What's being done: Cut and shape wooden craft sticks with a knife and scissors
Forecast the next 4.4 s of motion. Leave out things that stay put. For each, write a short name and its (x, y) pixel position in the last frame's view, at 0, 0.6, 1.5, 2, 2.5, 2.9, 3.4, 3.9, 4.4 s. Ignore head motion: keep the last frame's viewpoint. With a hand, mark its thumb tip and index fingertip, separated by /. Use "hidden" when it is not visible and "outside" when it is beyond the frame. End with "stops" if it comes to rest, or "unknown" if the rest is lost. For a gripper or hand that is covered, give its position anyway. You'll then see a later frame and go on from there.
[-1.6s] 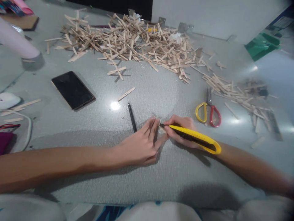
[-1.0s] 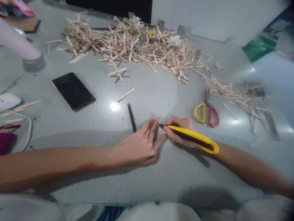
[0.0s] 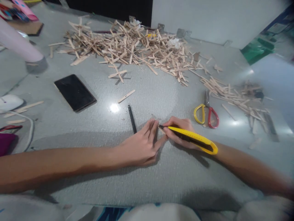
left hand: (159, 154)/(167, 133) (158, 154)/(167, 133) (158, 156)/(168, 130) (157, 152)/(170, 130) (157, 154)/(170, 131) (157, 153)/(169, 132) (156, 148)/(170, 131) (153, 146)/(170, 131) (152, 145)/(168, 132)
right hand: (164, 129)/(164, 130) (165, 129)/(165, 130) (165, 130)/(169, 135) (165, 130)/(170, 136) (165, 129)/(166, 130) (164, 129)/(165, 130) (164, 129)/(165, 132) (166, 129)/(168, 134) (166, 130)/(170, 135)

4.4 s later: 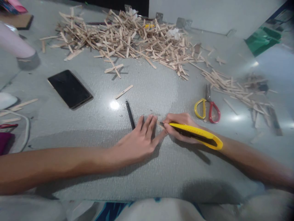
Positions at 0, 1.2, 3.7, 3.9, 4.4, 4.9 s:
yellow utility knife: (193, 134) (191, 131) (218, 137) (218, 137) (205, 108) (190, 128)
left hand: (152, 142)/(167, 128) (154, 143)/(168, 129) (166, 58)/(199, 86) (164, 100)/(154, 135) (149, 104)/(148, 108) (153, 121)/(151, 127)
right hand: (165, 126)/(169, 131) (164, 125)/(165, 127) (159, 101)/(147, 90) (201, 67)/(199, 72) (182, 104)/(177, 103) (183, 127)/(176, 124)

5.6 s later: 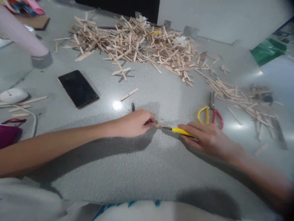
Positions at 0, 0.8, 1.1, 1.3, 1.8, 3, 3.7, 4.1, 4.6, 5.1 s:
yellow utility knife: (181, 132) (182, 131) (183, 132) (180, 132) (181, 131) (178, 132) (185, 128) (188, 129) (188, 133) (184, 130)
wooden craft stick: (160, 126) (160, 127) (160, 126) (160, 126) (161, 127) (161, 122) (161, 119) (162, 118) (168, 116) (165, 117)
left hand: (156, 125)/(152, 131) (155, 125)/(150, 131) (155, 125)/(150, 132) (157, 125)/(149, 131) (154, 126)/(150, 132) (158, 122)/(152, 128) (160, 112)/(154, 124) (160, 114)/(155, 124) (160, 117)/(159, 126) (156, 119)/(153, 127)
right hand: (182, 136)/(177, 129) (183, 135)/(178, 128) (183, 136)/(179, 129) (187, 136)/(178, 127) (180, 136)/(182, 133) (192, 134)/(178, 128) (187, 134)/(182, 132) (192, 137)/(186, 126) (202, 138)/(186, 127) (196, 139)/(182, 126)

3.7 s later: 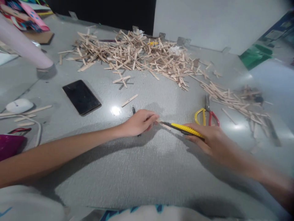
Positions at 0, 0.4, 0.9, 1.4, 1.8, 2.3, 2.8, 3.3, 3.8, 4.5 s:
yellow utility knife: (183, 129) (185, 130) (183, 133) (181, 131) (176, 128) (177, 128) (177, 131) (178, 132) (181, 140) (180, 132)
wooden craft stick: (160, 123) (162, 121) (167, 119) (164, 120) (163, 116) (163, 115) (163, 118) (158, 114) (164, 122) (163, 121)
left hand: (159, 116)/(154, 127) (159, 117)/(155, 128) (159, 120)/(159, 129) (156, 122)/(154, 130) (155, 119)/(152, 127) (157, 118)/(156, 126) (159, 118)/(155, 128) (156, 115)/(153, 125) (159, 119)/(153, 130) (159, 120)/(152, 130)
right hand: (185, 135)/(181, 134) (190, 137)/(184, 128) (200, 139)/(184, 129) (194, 140)/(180, 128) (188, 136)/(178, 127) (188, 135)/(177, 124) (184, 133)/(180, 127) (185, 141)/(175, 129) (193, 149)/(180, 133) (200, 141)/(187, 128)

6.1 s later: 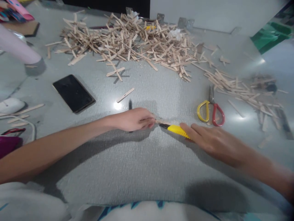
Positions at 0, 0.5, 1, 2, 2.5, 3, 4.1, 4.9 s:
yellow utility knife: (177, 130) (178, 131) (178, 132) (176, 132) (174, 131) (180, 129) (186, 132) (178, 130)
black pen: (130, 115) (129, 120) (129, 112) (129, 112) (129, 112) (129, 112) (128, 121) (128, 114)
left hand: (155, 124)/(147, 132) (154, 125)/(147, 134) (148, 128)/(145, 133) (150, 126)/(146, 132) (152, 125)/(146, 131) (158, 114)/(159, 117) (156, 121)/(148, 130) (156, 125)/(152, 132)
right hand: (198, 134)/(179, 127) (187, 138)/(177, 123) (189, 137)/(178, 127) (190, 133)/(180, 127) (187, 134)/(177, 128) (181, 136)/(176, 129) (183, 135)/(184, 130) (178, 129)/(172, 127)

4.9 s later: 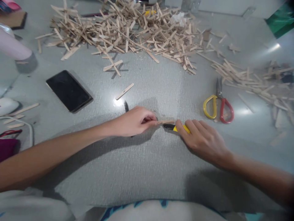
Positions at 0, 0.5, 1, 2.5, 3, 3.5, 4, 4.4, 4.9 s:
yellow utility knife: (182, 128) (182, 127) (179, 130) (177, 129) (183, 121) (179, 122) (177, 119) (178, 118) (181, 119)
wooden craft stick: (165, 122) (165, 122) (164, 124) (156, 104) (157, 104) (153, 105) (151, 105) (151, 105) (154, 106)
left hand: (158, 123)/(154, 130) (158, 122)/(149, 129) (157, 122)/(148, 130) (161, 117)/(161, 106) (156, 118)/(161, 105) (152, 121)/(153, 102) (151, 121)/(154, 102) (152, 120)/(154, 102) (159, 117)/(158, 108)
right hand: (183, 127)/(175, 125) (184, 128)/(176, 127) (184, 127)/(180, 130) (173, 135)/(166, 132) (183, 124)/(172, 115) (177, 128)/(167, 120) (177, 123)/(166, 117) (177, 121)/(166, 116) (178, 121)/(173, 122)

